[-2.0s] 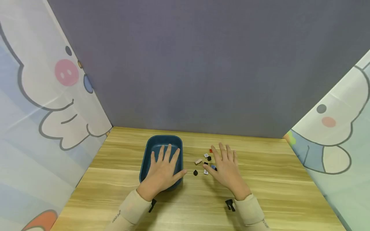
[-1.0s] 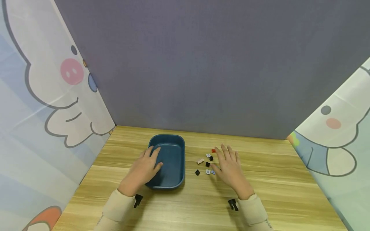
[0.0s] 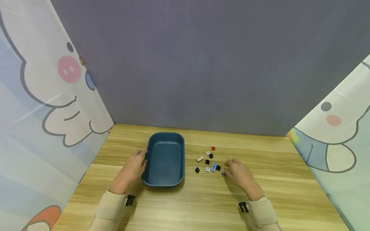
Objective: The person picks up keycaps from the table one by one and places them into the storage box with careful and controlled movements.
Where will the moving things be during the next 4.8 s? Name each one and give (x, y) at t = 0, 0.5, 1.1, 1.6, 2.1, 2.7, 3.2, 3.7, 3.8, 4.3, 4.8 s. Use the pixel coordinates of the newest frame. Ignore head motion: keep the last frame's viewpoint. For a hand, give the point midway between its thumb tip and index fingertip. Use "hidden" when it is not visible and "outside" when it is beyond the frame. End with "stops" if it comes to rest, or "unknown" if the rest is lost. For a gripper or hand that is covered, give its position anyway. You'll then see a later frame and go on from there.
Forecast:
small blue-gray square keycap: (224, 174) (224, 174) (224, 174) (218, 167) (205, 157) (189, 154) (178, 155) (176, 167) stops
right hand: (227, 172) (227, 178) (227, 178) (220, 171) (206, 161) (190, 157) (178, 159) (177, 160) (179, 160) (193, 157) (202, 156)

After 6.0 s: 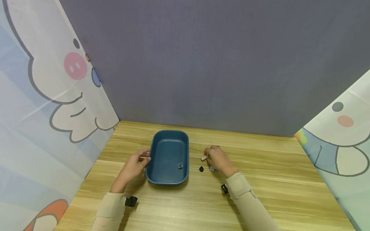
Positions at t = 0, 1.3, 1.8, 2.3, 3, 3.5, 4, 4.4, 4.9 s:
beige rectangular keycap: (204, 158) (198, 149) (187, 147) (180, 149) (180, 157) stops
right hand: (206, 160) (200, 152) (189, 150) (181, 151) (187, 152) (202, 149) (216, 145) (221, 147) (220, 149)

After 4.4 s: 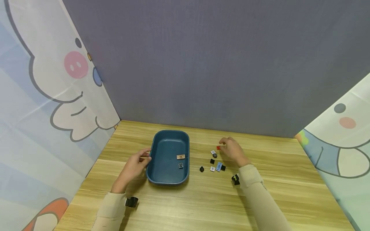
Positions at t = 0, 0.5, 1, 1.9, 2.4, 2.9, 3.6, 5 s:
red square keycap: (219, 148) (219, 148) (218, 147) (206, 141) (190, 143) (174, 148) (178, 161) (178, 161)
right hand: (221, 147) (221, 150) (220, 150) (206, 144) (189, 147) (173, 152) (173, 153) (209, 149)

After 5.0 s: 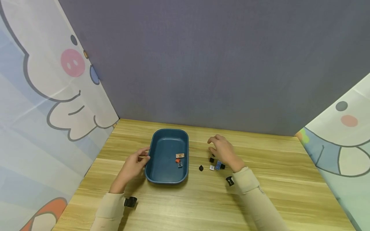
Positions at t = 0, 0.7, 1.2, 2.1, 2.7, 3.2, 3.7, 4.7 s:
black square keycap: (214, 154) (214, 154) (214, 154) (214, 154) (208, 147) (195, 143) (178, 148) (159, 168)
right hand: (209, 148) (215, 155) (217, 158) (216, 157) (209, 151) (196, 146) (177, 152) (182, 152)

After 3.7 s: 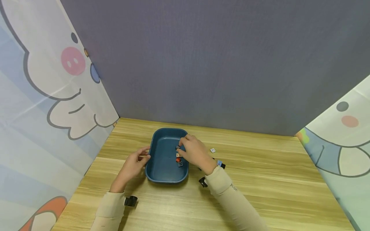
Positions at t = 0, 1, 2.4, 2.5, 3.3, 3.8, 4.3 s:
black square keycap: (178, 148) (160, 167) stops
light blue rectangular keycap: (219, 163) (219, 163) (219, 163) (218, 165) (217, 162) (205, 152) (187, 146)
right hand: (177, 151) (182, 152) (221, 167) (221, 169) (219, 168) (207, 156) (188, 150)

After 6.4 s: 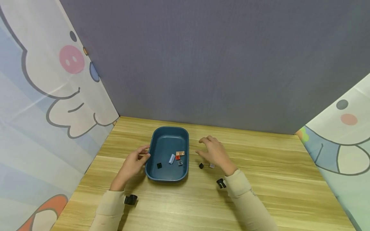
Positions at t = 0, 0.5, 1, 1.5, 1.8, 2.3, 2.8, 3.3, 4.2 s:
white square keycap: (212, 149) (212, 149) (213, 149) (212, 149) (212, 149) (208, 146) (195, 146) (180, 149) (171, 165)
right hand: (197, 149) (212, 150) (214, 153) (214, 155) (215, 154) (209, 151) (196, 151) (181, 153) (187, 153)

